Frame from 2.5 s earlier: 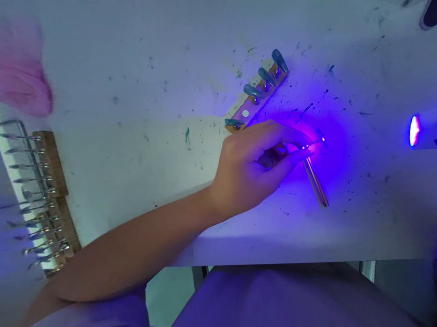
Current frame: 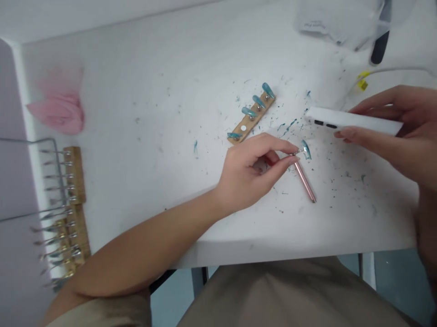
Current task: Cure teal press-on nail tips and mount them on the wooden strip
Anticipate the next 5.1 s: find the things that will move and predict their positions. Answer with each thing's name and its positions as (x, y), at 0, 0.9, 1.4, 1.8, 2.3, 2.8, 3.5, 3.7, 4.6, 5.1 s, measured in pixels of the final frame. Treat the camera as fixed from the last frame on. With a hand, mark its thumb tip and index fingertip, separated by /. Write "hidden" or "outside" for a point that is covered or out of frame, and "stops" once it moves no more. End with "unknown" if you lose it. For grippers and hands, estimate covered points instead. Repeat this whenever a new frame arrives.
teal nail tip on metal stand: (306, 149) (262, 115) (281, 126) (286, 133) (296, 145) (307, 159) (313, 165) (309, 163) (308, 160) (319, 155)
white handheld UV lamp: (355, 123) (331, 129) (325, 126) stops
left hand: (299, 161)/(300, 158) (265, 128)/(287, 133) (299, 132)/(296, 139) (305, 140)/(298, 146) (318, 160)/(307, 162) (336, 171)/(317, 172) (349, 176)/(327, 180) (333, 175)/(315, 176) (331, 181)/(310, 164) (323, 177)/(313, 155)
right hand: (336, 129)/(347, 114) (320, 144)/(338, 122) (291, 234)/(271, 208) (298, 231)/(276, 204) (303, 216)/(266, 209) (291, 226)/(301, 209) (293, 216)/(296, 210) (303, 189)/(314, 198) (321, 166)/(307, 166) (317, 160)/(309, 155)

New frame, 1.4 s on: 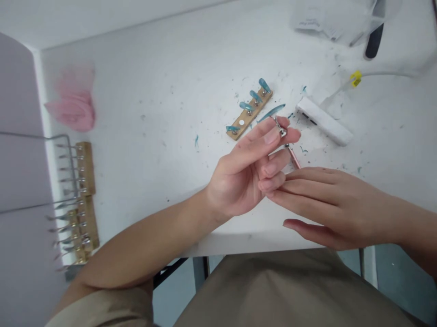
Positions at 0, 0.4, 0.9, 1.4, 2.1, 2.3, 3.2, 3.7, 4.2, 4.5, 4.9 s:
teal nail tip on metal stand: (272, 114) (277, 120) (286, 130) (295, 142) (301, 148) (295, 144) (300, 148) (313, 145) (309, 151) (306, 147) (311, 148)
left hand: (290, 120)/(286, 126) (295, 126)/(288, 132) (307, 145)/(295, 144) (320, 150)/(305, 155) (331, 153)/(315, 162) (316, 152)/(302, 157) (320, 164)/(301, 150) (312, 162)/(304, 142) (234, 156)/(198, 111) (249, 154)/(213, 104) (242, 143)/(214, 101)
right hand: (285, 219)/(266, 194) (292, 217)/(271, 192) (298, 205)/(261, 197) (285, 212)/(295, 196) (286, 200)/(290, 198) (296, 177)/(309, 187) (315, 156)/(300, 154) (311, 150)/(302, 145) (303, 147)/(300, 143) (301, 151)/(297, 150) (305, 157)/(303, 142)

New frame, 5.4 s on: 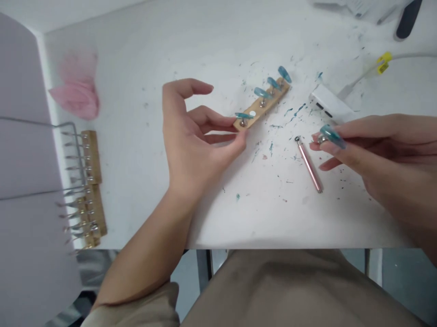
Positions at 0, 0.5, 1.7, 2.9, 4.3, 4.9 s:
teal nail tip on metal stand: (331, 136) (325, 151) (327, 142) (244, 86) (237, 94) (237, 94)
teal nail tip on metal stand: (244, 116) (291, 151) (307, 167) (304, 187) (284, 161) (268, 151)
wooden strip with teal nails: (262, 104) (326, 124) (335, 131) (252, 88) (246, 88) (246, 88)
rose-gold magnet wand: (309, 164) (309, 164) (309, 164) (309, 164) (309, 164) (319, 161)
left hand: (259, 139)/(209, 98) (302, 195)/(234, 123) (330, 217)/(265, 144) (257, 125)/(209, 103) (302, 178)/(291, 168) (298, 158)/(276, 153)
right hand: (316, 135)/(312, 129) (313, 157)/(305, 149) (309, 182)/(298, 153) (304, 173)/(296, 183) (296, 175)/(281, 166) (316, 154)/(325, 159)

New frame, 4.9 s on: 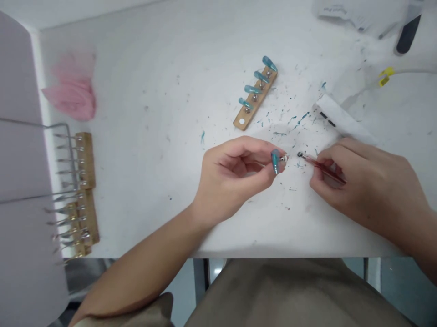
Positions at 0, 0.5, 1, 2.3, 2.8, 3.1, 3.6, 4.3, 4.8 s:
teal nail tip on metal stand: (275, 162) (276, 165) (290, 177) (284, 174) (284, 173) (283, 163) (287, 161) (288, 166) (287, 165)
rose-gold magnet wand: (322, 169) (320, 161) (322, 175) (303, 179) (303, 178) (307, 170) (309, 168) (306, 169) (305, 171)
left hand: (306, 170)/(282, 164) (307, 178)/(282, 160) (314, 200)/(295, 173) (316, 197)/(293, 173) (312, 192)/(292, 169) (314, 186)/(289, 163) (309, 179)/(288, 164) stops
right hand: (319, 163)/(327, 167) (326, 168)/(330, 166) (310, 183)/(303, 173) (308, 178)/(301, 181) (308, 179)/(306, 180) (310, 173)/(311, 172) (312, 208)/(313, 172) (309, 171)/(303, 170) (307, 174)/(301, 174)

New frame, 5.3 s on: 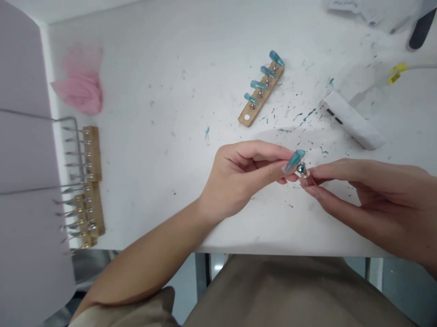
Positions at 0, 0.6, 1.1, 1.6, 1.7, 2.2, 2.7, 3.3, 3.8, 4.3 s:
left hand: (318, 178)/(297, 161) (317, 175)/(295, 158) (317, 169)/(297, 157) (316, 169)/(296, 159) (313, 170)/(297, 158) (319, 166)/(295, 159) (315, 168)/(294, 157) (315, 167)/(295, 160) (316, 167)/(296, 160) (318, 171)/(298, 158)
right hand: (306, 187)/(304, 170) (307, 177)/(306, 174) (311, 208)/(313, 175) (313, 178)/(310, 173) (312, 178)/(307, 172) (312, 179)/(302, 172) (308, 202)/(307, 169) (309, 176)/(299, 170) (307, 181)/(303, 178) (310, 207)/(308, 174)

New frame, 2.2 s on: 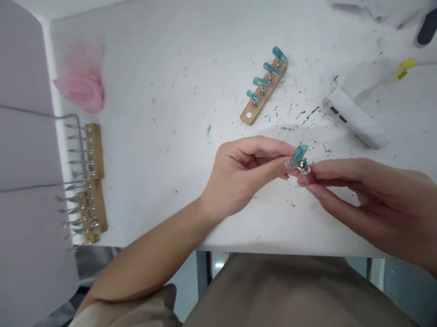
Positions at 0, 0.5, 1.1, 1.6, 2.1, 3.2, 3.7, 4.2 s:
right hand: (316, 178)/(305, 171) (310, 201)/(310, 168) (313, 175)/(302, 168) (310, 180)/(305, 177) (313, 206)/(311, 173) (309, 179)/(309, 173) (313, 176)/(306, 174) (307, 179)/(299, 177)

